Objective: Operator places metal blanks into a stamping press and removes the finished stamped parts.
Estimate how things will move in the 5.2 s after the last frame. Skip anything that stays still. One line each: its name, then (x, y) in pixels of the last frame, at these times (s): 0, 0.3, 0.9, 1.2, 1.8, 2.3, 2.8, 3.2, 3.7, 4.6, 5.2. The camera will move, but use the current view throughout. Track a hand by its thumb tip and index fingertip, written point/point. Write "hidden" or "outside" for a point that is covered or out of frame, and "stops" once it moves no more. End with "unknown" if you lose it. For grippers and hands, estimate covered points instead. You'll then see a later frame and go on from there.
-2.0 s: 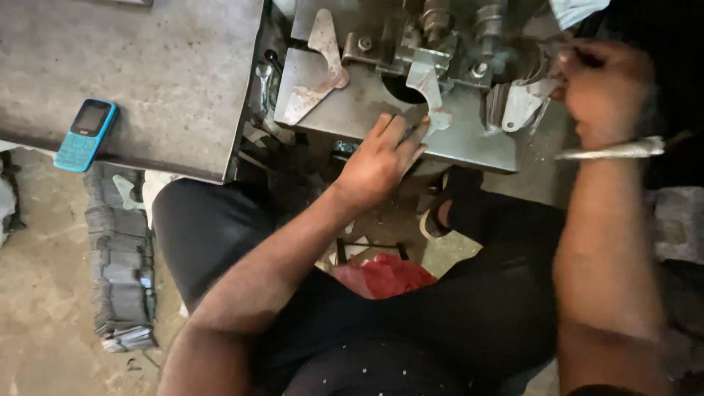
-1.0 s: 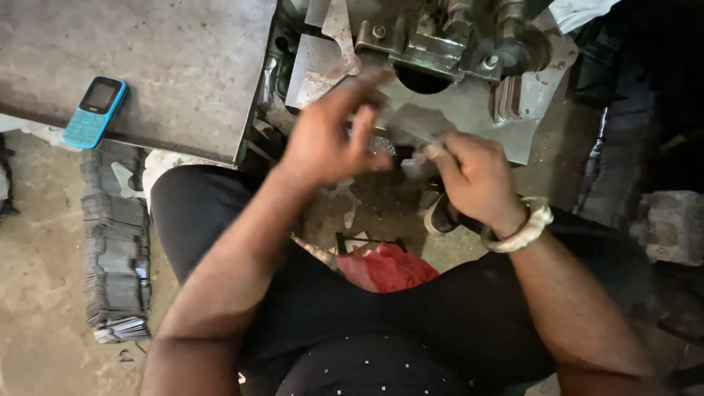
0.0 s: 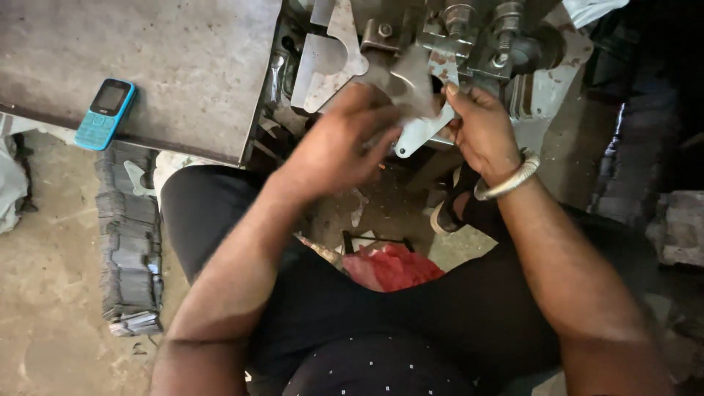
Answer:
flat V-shaped metal plate: (440, 110) (512, 116) hidden hidden hidden hidden hidden hidden hidden hidden hidden
flat V-shaped metal plate: (409, 88) (447, 96) (449, 94) (447, 92) (443, 114) (442, 101) (452, 122) (574, 90) hidden hidden hidden
flat V-shaped metal plate: (349, 61) (349, 61) (349, 61) (349, 61) (349, 61) (357, 70) (417, 109) (448, 95) (450, 94) (436, 106) (436, 107)
left hand: (396, 135)/(406, 109) (430, 141)/(439, 111) (435, 140)/(444, 105) (433, 146)/(444, 115) (348, 118)/(333, 66) (349, 126)/(344, 83) (398, 150)/(405, 119) (436, 136)/(441, 106) (431, 142)/(443, 109) (321, 61)/(328, 53) (351, 80)/(358, 78)
right hand: (453, 91)/(446, 95) (528, 113)/(526, 110) (585, 49)/(590, 36) (462, 133)/(457, 97) (448, 98)/(437, 107) (449, 86)/(439, 95) (467, 109)/(460, 111) (601, 71)/(598, 71) (582, 46)/(586, 37) (448, 79)/(437, 90) (452, 83)/(443, 92)

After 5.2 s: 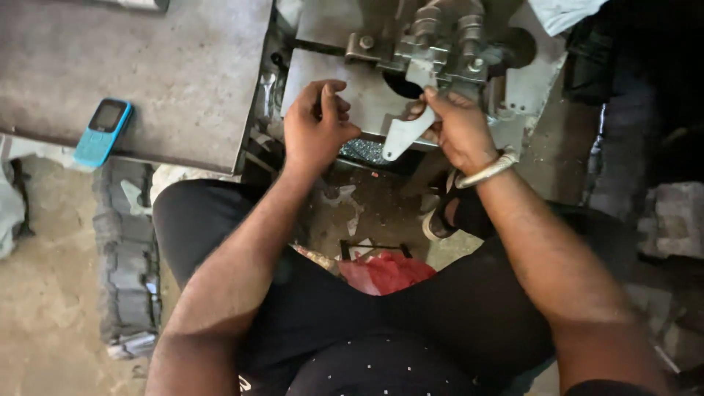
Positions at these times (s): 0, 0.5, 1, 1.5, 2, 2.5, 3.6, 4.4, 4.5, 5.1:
flat V-shaped metal plate: (419, 112) (555, 69) hidden hidden hidden hidden hidden hidden hidden hidden
stack of stamped metal plates: (524, 79) (524, 79) (535, 66) (511, 83) (507, 103) (499, 110) (493, 108) (485, 100) (486, 98) (491, 86)
left hand: (335, 90)/(343, 88) (394, 130)/(398, 128) (539, 98)/(543, 47) (517, 116)/(517, 68) (545, 131)/(547, 82) (513, 80)/(520, 65) (509, 88)/(504, 61) (506, 80)/(506, 67) (494, 93)/(502, 67) (486, 64)/(480, 29)
right hand: (432, 88)/(424, 98) (578, 52)/(571, 52) (587, 73)/(584, 64) (565, 65)/(557, 71) (590, 65)/(537, 72) (523, 106)/(527, 66) (492, 110)/(508, 72) (485, 91)/(517, 61) (487, 92)/(524, 56) (473, 88)/(518, 67)

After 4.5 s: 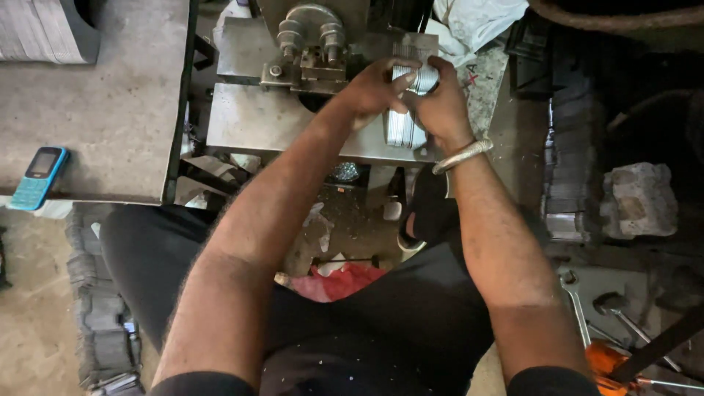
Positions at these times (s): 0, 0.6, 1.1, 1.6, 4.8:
stack of stamped metal plates: (409, 99) (413, 88) (429, 86) (459, 111) hidden
left hand: (409, 94)/(416, 69) (399, 68)/(395, 38) (388, 107)/(371, 68) (340, 266)/(359, 239) (386, 257)/(393, 227)
right hand: (404, 93)/(432, 57) (388, 91)/(428, 68) (403, 78)/(449, 68) (447, 80)/(476, 83) outside

